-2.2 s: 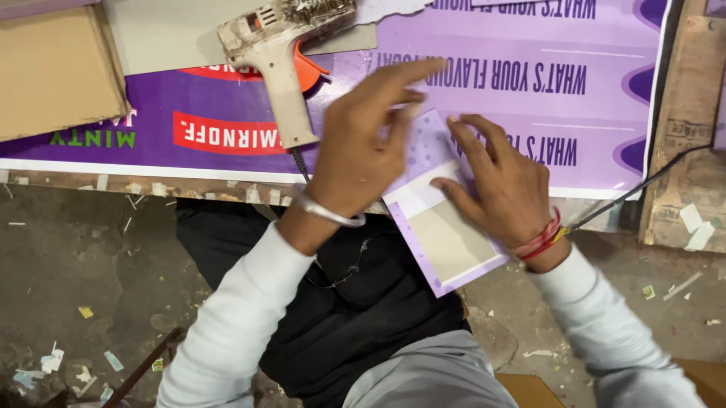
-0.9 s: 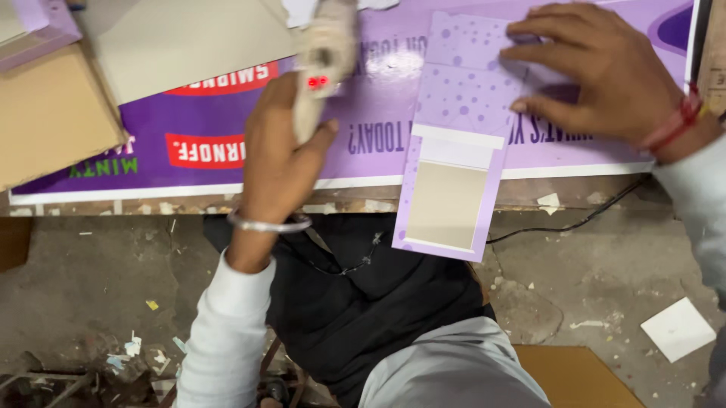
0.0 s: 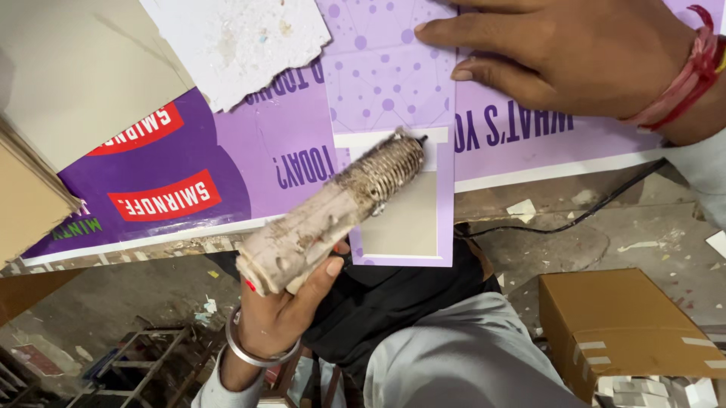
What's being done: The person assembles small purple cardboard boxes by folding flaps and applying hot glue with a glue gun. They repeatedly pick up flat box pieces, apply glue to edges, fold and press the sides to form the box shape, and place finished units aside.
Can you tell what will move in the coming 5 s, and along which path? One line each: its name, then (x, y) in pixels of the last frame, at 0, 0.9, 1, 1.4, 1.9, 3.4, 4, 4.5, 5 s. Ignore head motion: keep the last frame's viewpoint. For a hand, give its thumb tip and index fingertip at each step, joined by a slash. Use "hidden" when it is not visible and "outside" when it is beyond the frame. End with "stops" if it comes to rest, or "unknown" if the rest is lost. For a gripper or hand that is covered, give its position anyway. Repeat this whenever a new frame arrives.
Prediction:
hot glue gun: (329, 215) (261, 237) (258, 234) (346, 216) (305, 240) (100, 188) stops
notched purple box tray: hidden hidden hidden hidden hidden hidden (300, 211) (299, 263) (353, 215)
left hand: (334, 260)/(335, 229) (284, 280)/(273, 250) (282, 275)/(270, 242) (339, 260)/(336, 225) (307, 285)/(302, 259) (189, 239)/(185, 237) (187, 283)/(165, 204) (247, 298)/(211, 217) (299, 265)/(238, 203)

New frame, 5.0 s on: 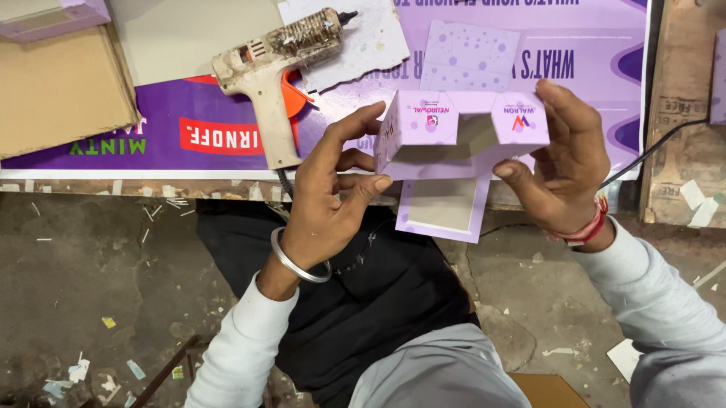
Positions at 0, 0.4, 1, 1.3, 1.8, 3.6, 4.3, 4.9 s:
notched purple box tray: (459, 136) (474, 93) (490, 105) (499, 112) (501, 134) (503, 142) (511, 133) (495, 133)
left hand: (392, 181)/(374, 109) (444, 202)/(403, 119) (441, 153)/(422, 80) (430, 137)/(424, 79) (422, 143)/(420, 113) unknown
right hand: (499, 167)/(547, 84) (477, 177)/(563, 122) (518, 152)/(574, 89) (517, 148)/(573, 94) (513, 169)/(533, 128) (522, 165)/(513, 153) (549, 167)/(599, 136) (547, 169)/(599, 138)

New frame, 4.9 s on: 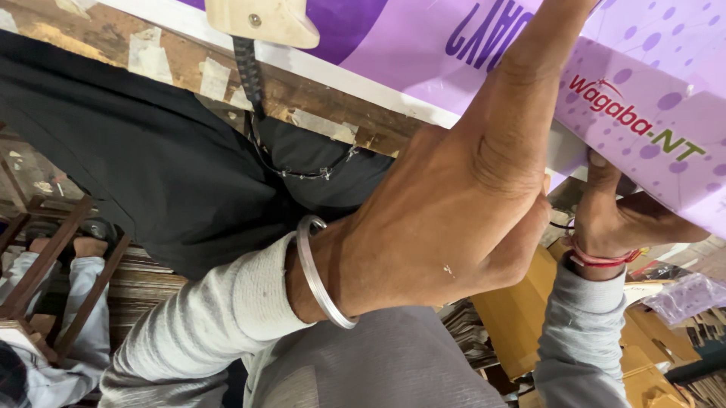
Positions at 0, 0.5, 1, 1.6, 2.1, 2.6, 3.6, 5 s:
notched purple box tray: (647, 130) (644, 127) (580, 141) (518, 99) (513, 105) (543, 114) (518, 196) (544, 199)
left hand: (497, 184)/(519, 28) (501, 170)/(512, 32) (497, 130)/outside (436, 92)/(470, 68) (449, 104)/(487, 69) (472, 133)/(503, 75) (448, 169)/(461, 80) (518, 112)/(526, 65)
right hand: (598, 152)/(721, 188) (599, 153)/(714, 182) (553, 171)/(618, 152) (544, 164)/(585, 138) (544, 155)/(553, 155) (534, 159)/(552, 149) (520, 181)/(549, 178) (538, 192)/(550, 185)

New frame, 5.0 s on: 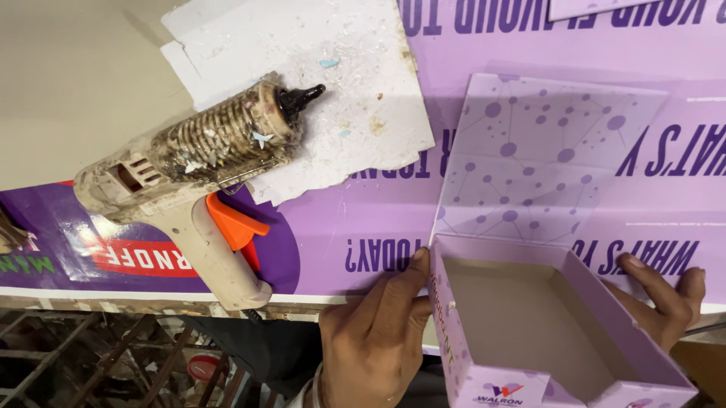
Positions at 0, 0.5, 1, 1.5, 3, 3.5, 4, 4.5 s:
flat purple dotted box cover: (505, 230) (505, 230) (505, 230) (505, 230) (507, 242) (495, 252) (467, 378) outside
notched purple box tray: (539, 329) (543, 328) (520, 336) (523, 339) (592, 257) (575, 269) outside outside
left hand: (435, 284)/(422, 255) (436, 287)/(421, 256) (439, 299)/(444, 272) (427, 283)/(433, 266) (428, 331)/(389, 291) (448, 374)/(430, 300) outside outside
right hand: (580, 299)/(598, 286) (580, 282)/(601, 282) (552, 287)/(580, 276) (543, 282)/(562, 265) (562, 262)/(637, 232) (579, 296)/(674, 304) outside outside

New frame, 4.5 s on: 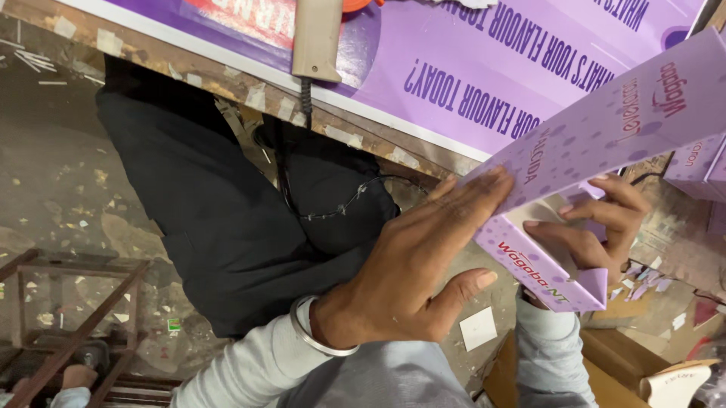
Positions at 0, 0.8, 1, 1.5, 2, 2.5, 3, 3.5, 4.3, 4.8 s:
flat purple dotted box cover: (516, 181) (505, 181) (493, 198) (461, 205) (462, 203) (421, 169) (432, 133) (408, 147) (427, 153) (478, 167)
notched purple box tray: (542, 249) (521, 249) (507, 266) (484, 257) (481, 256) (457, 224) (457, 204) (404, 227) (423, 238) (504, 256)
left hand: (487, 272)/(487, 183) (466, 295)/(462, 185) (472, 314)/(462, 172) (453, 313)/(443, 171) (452, 306)/(443, 171) (431, 260)/(430, 180) (385, 215)/(396, 128) (325, 218)/(355, 134) (389, 193)/(369, 118) (432, 202)/(452, 170)
right hand: (511, 230)/(534, 230) (495, 229)/(520, 242) (487, 238)/(508, 250) (473, 244)/(490, 248) (472, 247)/(486, 244) (466, 234)/(471, 228) (475, 262)/(561, 231) (447, 318)/(540, 154) (462, 311)/(496, 170) (490, 277)/(497, 154)

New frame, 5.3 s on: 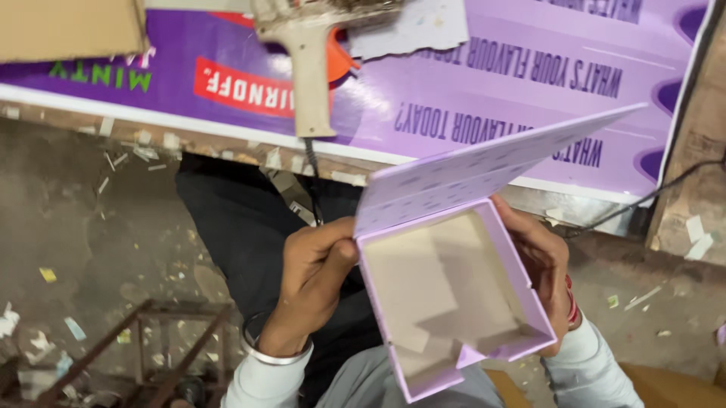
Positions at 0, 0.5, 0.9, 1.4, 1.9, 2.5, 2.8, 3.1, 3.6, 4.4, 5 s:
flat purple dotted box cover: (425, 210) (420, 215) (454, 189) (438, 169) (382, 195) (400, 198) (427, 186) (437, 180) (521, 72) (518, 124) (522, 115)
notched purple box tray: (451, 297) (446, 301) (502, 276) (460, 257) (386, 281) (427, 284) (459, 270) (465, 263) (549, 120) (538, 103) (508, 166)
left hand: (355, 242)/(382, 223) (349, 247)/(372, 235) (387, 238)/(410, 205) (367, 209)/(384, 188) (337, 218)/(348, 188) (331, 230)/(350, 215) (355, 222)/(375, 211) (364, 214)/(384, 203) (454, 117)/(457, 82) (519, 101)/(531, 60) (453, 167)/(495, 144)
right hand: (491, 334)/(491, 196) (517, 352)/(493, 208) (519, 304)/(504, 183) (507, 321)/(511, 185) (443, 358)/(469, 211) (502, 350)/(485, 196) (525, 330)/(495, 182) (520, 318)/(505, 177) (630, 170)/(572, 129) (516, 162)/(567, 118) (499, 191)/(545, 154)

